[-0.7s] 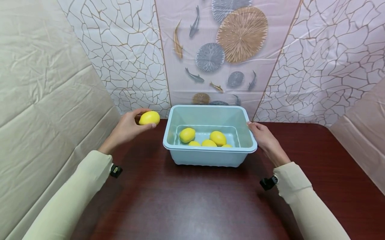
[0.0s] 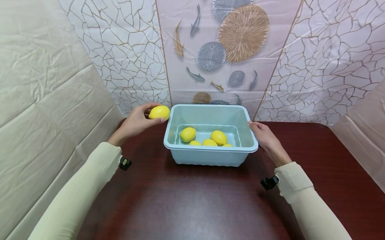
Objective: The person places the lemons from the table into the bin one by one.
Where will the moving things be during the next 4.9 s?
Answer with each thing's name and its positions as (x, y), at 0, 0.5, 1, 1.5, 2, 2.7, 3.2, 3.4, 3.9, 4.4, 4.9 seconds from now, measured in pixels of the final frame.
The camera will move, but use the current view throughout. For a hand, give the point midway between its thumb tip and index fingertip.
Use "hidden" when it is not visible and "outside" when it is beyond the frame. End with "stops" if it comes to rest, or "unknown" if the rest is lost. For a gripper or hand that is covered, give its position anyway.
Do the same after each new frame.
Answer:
yellow lemon: (159, 113) (168, 110) (177, 109) (184, 109) (189, 110) (191, 111) (192, 111) (202, 138) stops
left hand: (168, 113) (177, 110) (186, 109) (192, 109) (198, 110) (199, 111) (200, 111) (200, 110) (195, 108) (192, 110) (188, 111)

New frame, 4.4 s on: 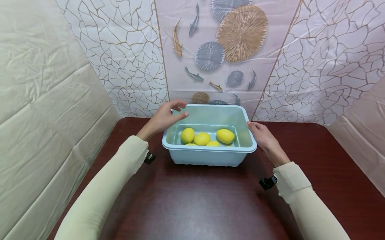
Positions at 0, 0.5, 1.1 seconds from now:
left hand: (191, 110) (187, 111) (177, 112)

